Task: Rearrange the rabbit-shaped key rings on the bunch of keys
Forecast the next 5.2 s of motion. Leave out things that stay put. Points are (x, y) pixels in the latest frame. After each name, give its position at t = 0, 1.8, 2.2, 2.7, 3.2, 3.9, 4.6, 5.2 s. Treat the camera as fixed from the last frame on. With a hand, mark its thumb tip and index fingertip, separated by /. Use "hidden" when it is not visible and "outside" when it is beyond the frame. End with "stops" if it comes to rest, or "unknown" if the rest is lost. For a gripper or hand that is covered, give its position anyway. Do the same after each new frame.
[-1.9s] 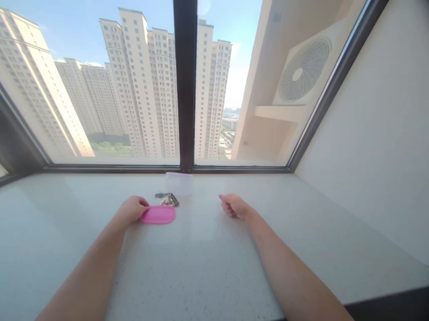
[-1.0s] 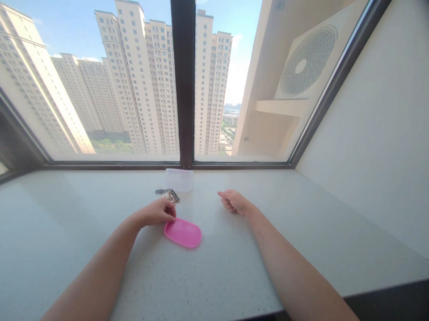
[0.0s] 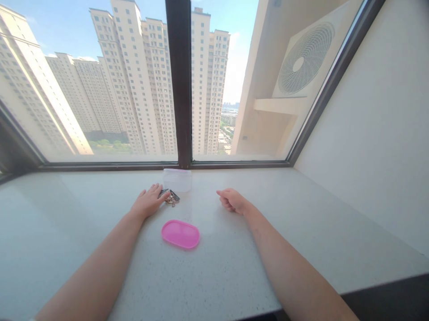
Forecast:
bunch of dark keys: (172, 195) (175, 196) (176, 196) (178, 198) (181, 201) (182, 204) stops
left hand: (168, 194)/(163, 185) (178, 204)/(175, 196) (179, 202)/(177, 195) (180, 201)/(180, 194) (182, 198)/(183, 194) (183, 200)/(184, 194) (175, 196)/(178, 190) (169, 192)/(168, 190)

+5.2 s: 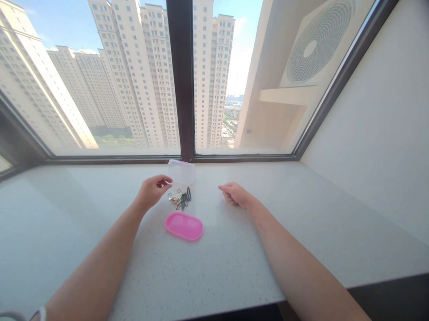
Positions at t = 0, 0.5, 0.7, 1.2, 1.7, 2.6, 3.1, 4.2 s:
left hand: (171, 185)/(171, 183) (169, 186)/(171, 184) (171, 185)/(170, 183) (168, 181)/(170, 184) (183, 186)/(188, 188) (167, 234)/(172, 232) (179, 209)/(179, 211) (177, 188)/(178, 177)

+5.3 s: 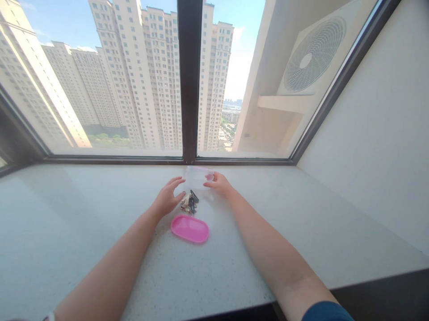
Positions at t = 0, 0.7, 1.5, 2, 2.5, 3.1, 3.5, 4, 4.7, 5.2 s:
clear plastic zip bag: (200, 178) (216, 183) stops
rabbit-shaped metal key ring: hidden hidden hidden (185, 203) (182, 201) (179, 199) (179, 199) (180, 200) (183, 197) (191, 195)
rabbit-shaped metal key ring: hidden hidden hidden hidden (191, 206) (193, 209) (195, 210) (201, 210) (205, 204) (205, 200)
left hand: (185, 193)/(186, 181) (185, 195)/(188, 192) (182, 194)/(184, 195) (191, 210)/(196, 204) (184, 202)/(192, 197) (180, 193)/(186, 192) (179, 197)/(186, 198) (176, 196)/(180, 199) (190, 191)/(189, 188) (193, 194)/(191, 195)
right hand: (204, 186)/(205, 175) (222, 192)/(221, 179) (235, 187)/(234, 170) (217, 197)/(214, 194) (200, 216)/(193, 212) (201, 217)/(195, 212) (200, 216)/(191, 216) (201, 218)/(197, 207) (202, 205)/(205, 202) (204, 206)/(204, 203)

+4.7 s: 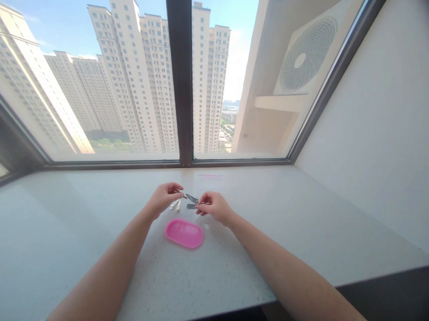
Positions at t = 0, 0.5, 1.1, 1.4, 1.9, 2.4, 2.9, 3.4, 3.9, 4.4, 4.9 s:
rabbit-shaped metal key ring: (178, 200) (185, 198) (182, 199) (185, 200) (190, 200) (190, 201) (189, 200) (187, 196) stops
left hand: (184, 194)/(184, 191) (188, 196)/(186, 197) (185, 201)/(188, 194) (192, 201)/(187, 192) (196, 206)/(196, 205) (195, 209)/(194, 209) (195, 207)/(194, 208) (193, 202)/(190, 204) stops
right hand: (197, 207)/(200, 205) (199, 208)/(200, 205) (197, 211)/(201, 210) (193, 211)/(197, 210) (195, 212)/(195, 208) (196, 214)/(196, 210) (198, 219)/(197, 214) (197, 216)/(195, 214) (196, 217)/(194, 214) stops

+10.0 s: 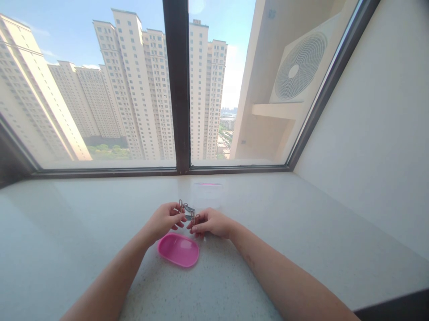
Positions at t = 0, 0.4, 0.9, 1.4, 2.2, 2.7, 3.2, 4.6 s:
rabbit-shaped metal key ring: (196, 219) (196, 219) (196, 217) (196, 216) (196, 217) (195, 212) (196, 210) (195, 214)
left hand: (187, 215)/(185, 215) (188, 214)/(186, 215) (189, 216)/(186, 217) (189, 217)/(186, 217) (189, 218)/(186, 217) (190, 217)/(187, 216) (191, 217)/(188, 216) (193, 220)/(192, 219)
right hand: (192, 232)/(188, 229) (192, 230)/(188, 227) (192, 226)/(191, 225) (192, 226)/(190, 225) (192, 226)/(190, 225) (193, 223)/(189, 220) (193, 221)/(190, 218) (194, 226)/(190, 225)

